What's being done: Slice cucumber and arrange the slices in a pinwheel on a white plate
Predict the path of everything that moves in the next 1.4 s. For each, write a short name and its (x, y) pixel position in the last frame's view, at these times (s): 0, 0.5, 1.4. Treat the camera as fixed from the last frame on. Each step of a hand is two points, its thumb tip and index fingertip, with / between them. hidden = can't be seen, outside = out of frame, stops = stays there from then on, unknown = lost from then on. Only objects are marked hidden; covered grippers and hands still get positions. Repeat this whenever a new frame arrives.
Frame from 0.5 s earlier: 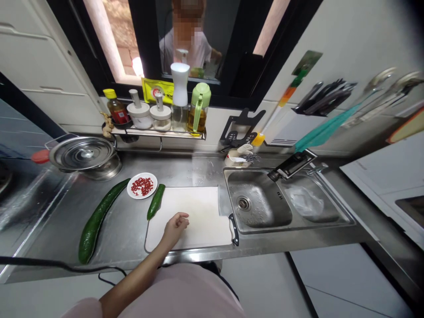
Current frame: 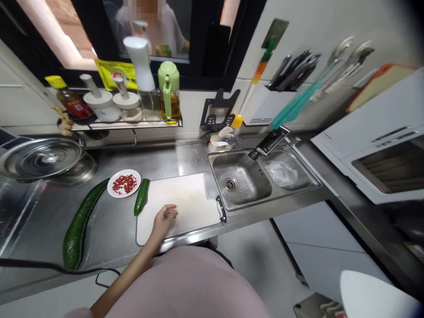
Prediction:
white square plate: hidden (281, 221) (184, 164)
left hand: (177, 211)/(175, 208) (184, 211)/(183, 209) (174, 173)/(172, 171)

